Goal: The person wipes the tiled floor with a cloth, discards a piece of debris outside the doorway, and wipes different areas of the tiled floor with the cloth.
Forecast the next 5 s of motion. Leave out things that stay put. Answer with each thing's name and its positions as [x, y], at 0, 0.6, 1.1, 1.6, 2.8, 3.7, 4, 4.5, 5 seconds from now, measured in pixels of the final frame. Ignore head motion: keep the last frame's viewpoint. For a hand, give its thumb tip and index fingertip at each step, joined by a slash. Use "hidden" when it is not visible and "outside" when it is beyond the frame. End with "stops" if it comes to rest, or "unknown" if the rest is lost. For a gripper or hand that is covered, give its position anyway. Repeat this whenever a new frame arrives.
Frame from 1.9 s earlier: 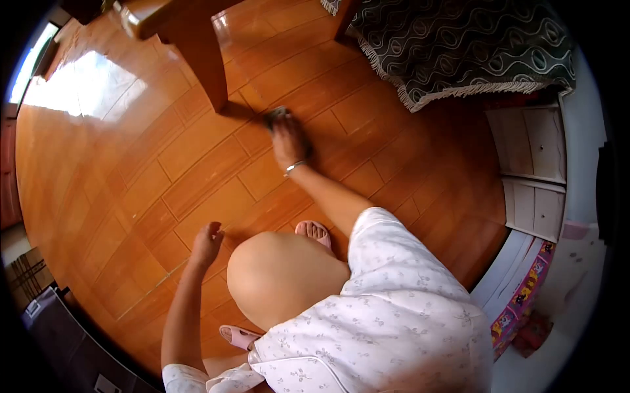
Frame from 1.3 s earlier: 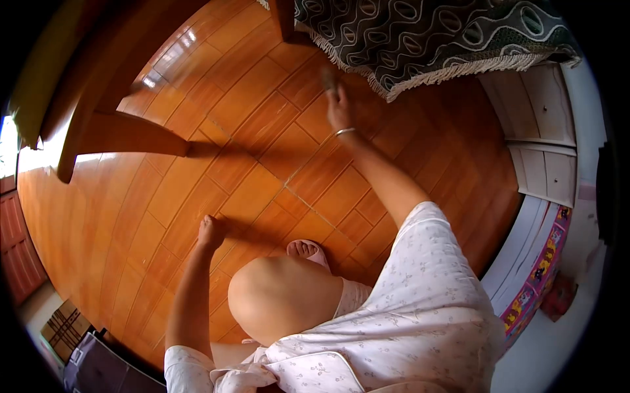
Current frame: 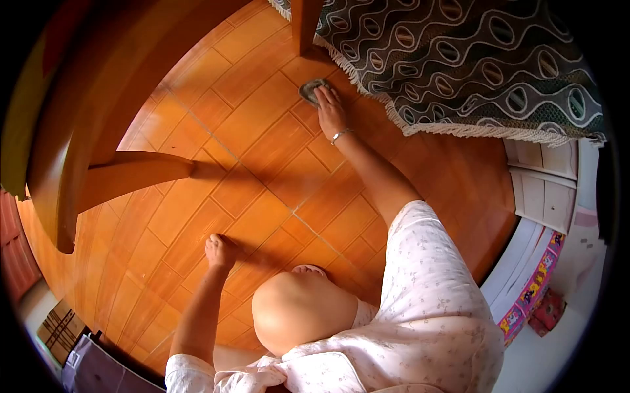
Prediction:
gray cleaning cloth: [314, 92] [215, 94] [238, 100] [179, 127] [207, 165] [239, 286] [122, 211] [239, 313] [166, 275]
left hand: [239, 246]/[216, 238] [238, 246]/[218, 240] [240, 247]/[218, 240] [243, 248]/[219, 241] [234, 251]/[219, 245] [185, 357]/[182, 354] [207, 374]/[206, 370] outside [229, 386]/[231, 382]
right hand: [322, 104]/[316, 91] [230, 100]/[218, 90] [249, 102]/[242, 98] [191, 128]/[181, 122] [216, 184]/[210, 175] [247, 273]/[243, 282] [133, 211]/[125, 216] [259, 306]/[252, 316] [166, 270]/[162, 272]

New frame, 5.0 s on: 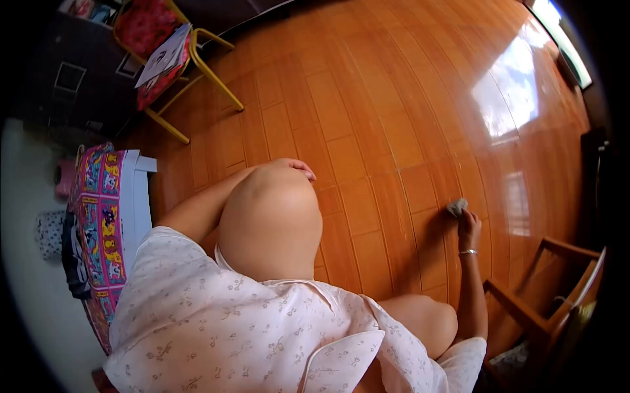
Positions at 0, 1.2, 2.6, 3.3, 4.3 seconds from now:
gray cleaning cloth: [458, 208] [212, 130] [348, 82] [333, 87] [403, 53]
left hand: [310, 175]/[311, 179] [221, 134]/[218, 138] [338, 75]/[347, 72] [283, 96]/[284, 91] [297, 110]/[291, 100]
right hand: [463, 216]/[463, 210] [318, 147]/[316, 137] [344, 85]/[357, 81] [345, 104]/[344, 96] [403, 63]/[404, 58]

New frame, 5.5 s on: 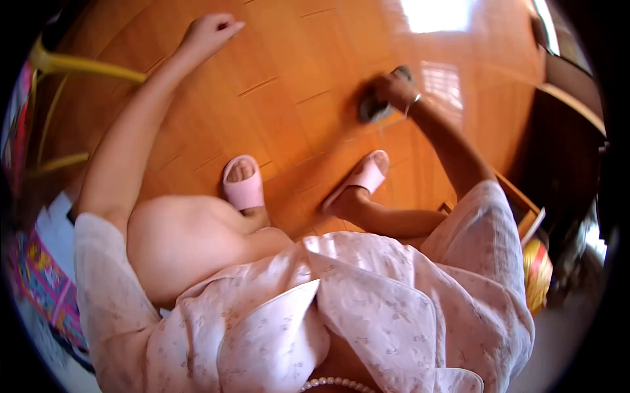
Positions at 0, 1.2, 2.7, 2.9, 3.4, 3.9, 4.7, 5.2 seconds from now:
gray cleaning cloth: [382, 97] [472, 102] [379, 53] outside outside outside outside [107, 74]
left hand: [241, 25]/[225, 35] [330, 102]/[330, 121] outside/[430, 0] outside outside outside outside [102, 58]/[91, 86]
right hand: [384, 98]/[381, 99] [473, 108]/[478, 98] [383, 61]/[372, 51] [440, 7]/outside outside outside outside outside

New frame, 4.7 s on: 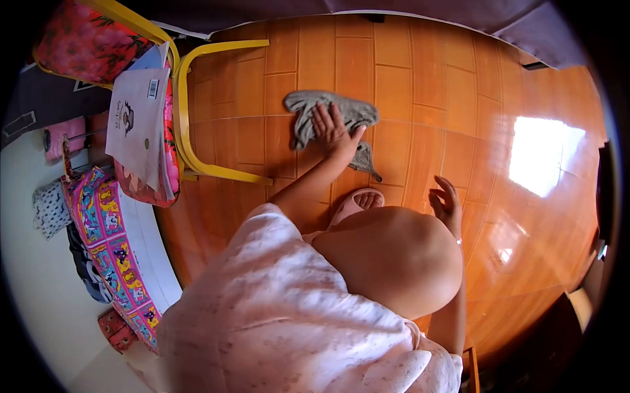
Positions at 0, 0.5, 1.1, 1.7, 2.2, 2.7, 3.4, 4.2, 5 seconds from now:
gray cleaning cloth: [328, 120] [242, 141] [239, 103] [385, 97] [239, 76] [285, 40] [362, 91] [196, 105] [253, 68]
left hand: [360, 125]/[331, 102] [243, 123]/[225, 137] [245, 93]/[232, 90] [371, 68]/[382, 71] [251, 67]/[244, 70] [312, 26]/[299, 16] [339, 60]/[350, 59] [206, 90]/[199, 93] [272, 73]/[270, 59]
right hand: [432, 195]/[437, 179] [440, 183]/[442, 172] [440, 192]/[441, 184] [444, 208]/[444, 197] [434, 214]/[435, 206] [434, 206]/[436, 198] [436, 206]/[435, 199] [441, 184]/[440, 177] [433, 165]/[430, 159]

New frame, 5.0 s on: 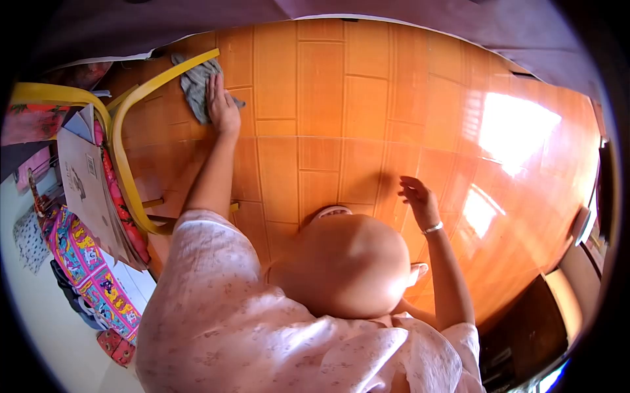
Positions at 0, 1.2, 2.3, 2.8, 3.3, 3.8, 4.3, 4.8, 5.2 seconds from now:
gray cleaning cloth: [202, 86] [514, 185] [511, 105] [513, 137] [435, 162] [383, 147] [383, 139] [497, 170] [474, 207]
left hand: [225, 89]/[221, 72] [364, 91]/[367, 68] [317, 97]/[319, 45] [313, 93]/[317, 44] [314, 91]/[315, 43] [317, 93]/[317, 46] [323, 78]/[312, 46] [363, 101]/[371, 79] [398, 121]/[400, 106]
right hand: [405, 187]/[403, 179] [521, 177]/[521, 174] [506, 97]/[515, 92] [523, 131]/[527, 122] [414, 179]/[414, 170] [354, 162]/[350, 153] [349, 152]/[344, 140] [487, 168]/[489, 157] [475, 217]/[477, 207]

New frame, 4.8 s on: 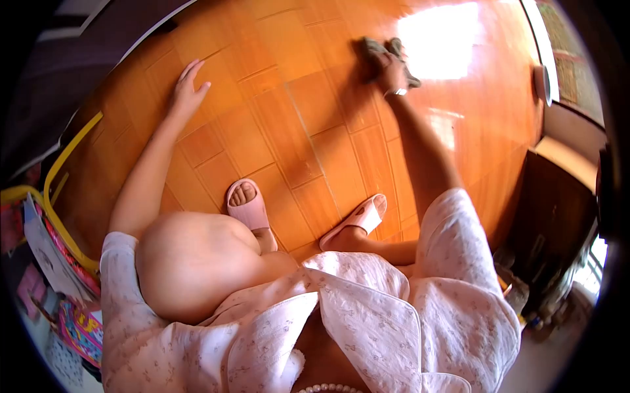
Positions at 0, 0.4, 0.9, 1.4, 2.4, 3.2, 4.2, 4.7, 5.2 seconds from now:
gray cleaning cloth: [387, 58] [376, 105] [334, 64] [431, 79] [441, 138] [427, 171] [470, 159] [454, 146] [446, 65]
left hand: [206, 82]/[201, 61] [243, 77]/[238, 64] [246, 99]/[232, 78] [246, 99]/[233, 79] [225, 208]/[232, 212] [310, 192]/[315, 201] [411, 96]/[413, 125] [454, 77]/[451, 107] [427, 60]/[423, 89]
right hand: [375, 63]/[370, 52] [384, 113]/[379, 102] [311, 74]/[304, 54] [434, 73]/[428, 68] [431, 138]/[432, 119] [423, 179]/[422, 169] [467, 162]/[471, 154] [455, 156]/[452, 149] [440, 60]/[441, 46]

